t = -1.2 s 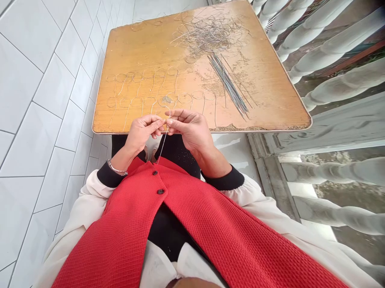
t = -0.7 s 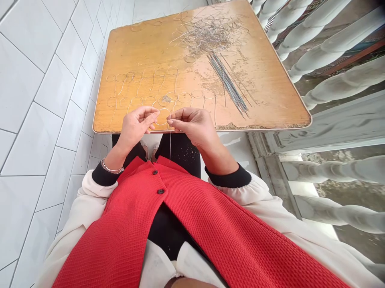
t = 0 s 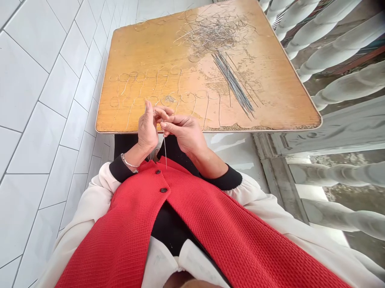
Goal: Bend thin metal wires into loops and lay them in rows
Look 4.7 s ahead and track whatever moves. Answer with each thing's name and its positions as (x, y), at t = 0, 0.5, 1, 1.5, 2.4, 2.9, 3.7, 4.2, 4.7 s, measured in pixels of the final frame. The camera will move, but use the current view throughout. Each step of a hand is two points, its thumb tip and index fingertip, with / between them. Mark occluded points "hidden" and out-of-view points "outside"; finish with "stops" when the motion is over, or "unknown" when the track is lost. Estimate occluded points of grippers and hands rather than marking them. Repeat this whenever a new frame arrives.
thin metal wire with loop: (164, 136) (167, 132) (170, 127) (171, 126) (191, 78) stops
left hand: (142, 99)/(165, 121) (150, 100)/(165, 105) (158, 113)/(158, 117) (161, 112)/(159, 117) (149, 106)/(149, 108) (147, 103)/(148, 104) (142, 101)/(143, 102) (136, 100)/(138, 100) (129, 95)/(130, 96)
right hand: (158, 123)/(161, 129) (160, 118)/(165, 123) (169, 113)/(169, 121) (165, 115)/(170, 120) (186, 73)/(193, 68) (194, 74)/(196, 70) (189, 44)/(186, 42) unknown

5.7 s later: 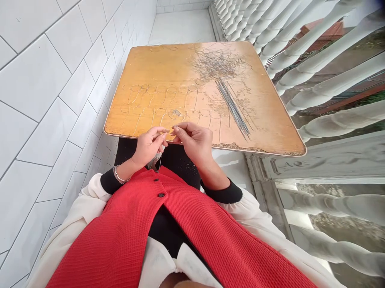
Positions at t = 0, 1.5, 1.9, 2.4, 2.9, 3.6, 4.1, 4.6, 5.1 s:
thin metal wire with loop: (169, 133) (172, 125) (169, 126) (176, 138) (166, 146) (166, 139) (167, 132) (173, 138) (176, 135)
left hand: (166, 134)/(168, 132) (167, 127)/(168, 127) (167, 116)/(165, 119) (165, 123)/(165, 126) (168, 125)/(168, 126) (164, 129)/(163, 134) (163, 128)/(163, 131) (161, 125)/(162, 126) (158, 128)/(167, 123)
right hand: (170, 126)/(172, 132) (175, 120)/(171, 125) (169, 126)/(168, 127) (179, 117)/(178, 123) (170, 125)/(169, 121) (172, 128)/(167, 132) (169, 128)/(166, 129) (171, 128)/(166, 129) (175, 126)/(170, 129)

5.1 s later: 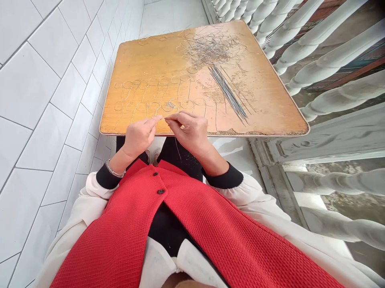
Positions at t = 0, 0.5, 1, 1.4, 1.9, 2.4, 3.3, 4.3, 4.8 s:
thin metal wire with loop: (171, 128) (170, 125) (170, 125) (170, 127) (171, 128) (166, 135) (173, 132) stops
left hand: (151, 123)/(161, 117) (152, 122)/(161, 118) (156, 123)/(161, 122) (155, 122)/(159, 117) (155, 119)/(157, 115) (162, 124)/(160, 123) (160, 113)/(157, 117) (161, 132)/(167, 112) (162, 130)/(165, 116)
right hand: (168, 119)/(163, 123) (168, 119)/(164, 121) (167, 119)/(163, 122) (166, 116)/(160, 119) (167, 116)/(165, 118) (163, 118)/(164, 121) (167, 118)/(164, 122) (164, 125)/(168, 133) (164, 127)/(164, 131)

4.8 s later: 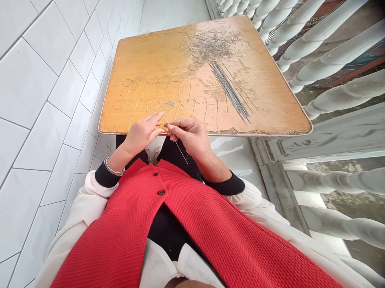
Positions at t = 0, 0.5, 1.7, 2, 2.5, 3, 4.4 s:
left hand: (162, 129)/(165, 115) (165, 131)/(162, 111) (161, 122)/(160, 126) (161, 121)/(161, 126) (164, 118)/(163, 124) (165, 119)/(162, 126) (162, 120)/(161, 123)
right hand: (164, 126)/(164, 130) (167, 124)/(168, 128) (166, 123)/(166, 128) (167, 125)/(168, 126) (169, 123)/(171, 126) (167, 123)/(169, 127) (169, 119)/(168, 115)

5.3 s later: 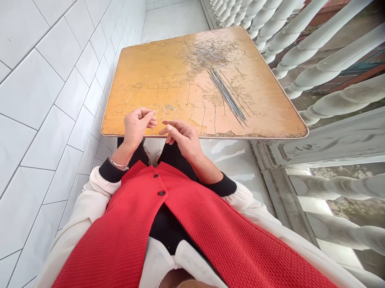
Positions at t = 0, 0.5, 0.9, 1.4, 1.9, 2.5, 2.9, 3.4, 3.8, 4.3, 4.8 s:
thin metal wire with loop: (164, 124) (167, 124) (166, 129) (174, 125) (174, 126) (175, 125) (173, 126) (174, 128) (176, 132) (179, 132) (174, 130)
left hand: (155, 110)/(153, 115) (157, 117)/(154, 101) (164, 125)/(171, 104) (167, 124)/(173, 109) (167, 121)/(170, 102) (161, 109)/(164, 112) (156, 111)/(159, 113) (164, 111)/(162, 118) (162, 113)/(163, 120) (162, 111)/(163, 116) (161, 121)/(165, 123)
right hand: (165, 125)/(161, 124) (162, 133)/(162, 132) (164, 135)/(162, 136) (177, 134)/(174, 134) (175, 134)/(173, 134) (175, 134)/(173, 135) (172, 132)/(171, 137) (170, 123)/(170, 125) (171, 121)/(170, 126) (173, 121)/(173, 127) (167, 125)/(168, 130)

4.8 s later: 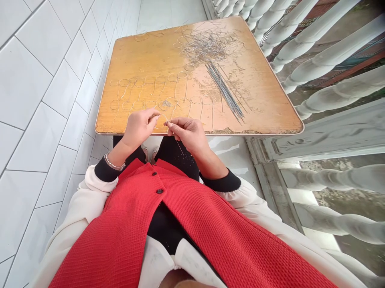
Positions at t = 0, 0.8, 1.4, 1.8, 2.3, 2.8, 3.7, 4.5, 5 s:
thin metal wire with loop: (171, 127) (168, 130) (169, 125) (168, 126) (166, 121) (175, 120) (157, 96) (121, 110) (121, 113)
left hand: (158, 117)/(161, 119) (158, 120)/(162, 124) (157, 116)/(161, 119) (156, 116)/(160, 119) (154, 111)/(156, 113) (147, 107)/(146, 106) (110, 106)/(112, 106) (109, 114)/(112, 113) (108, 117)/(111, 117)
right hand: (164, 122)/(165, 127) (167, 121)/(162, 125) (166, 120)/(163, 118) (167, 117)/(164, 122) (165, 124)/(163, 124) (172, 122)/(170, 123) (156, 99)/(160, 102) (121, 114)/(123, 111) (137, 114)/(136, 112)

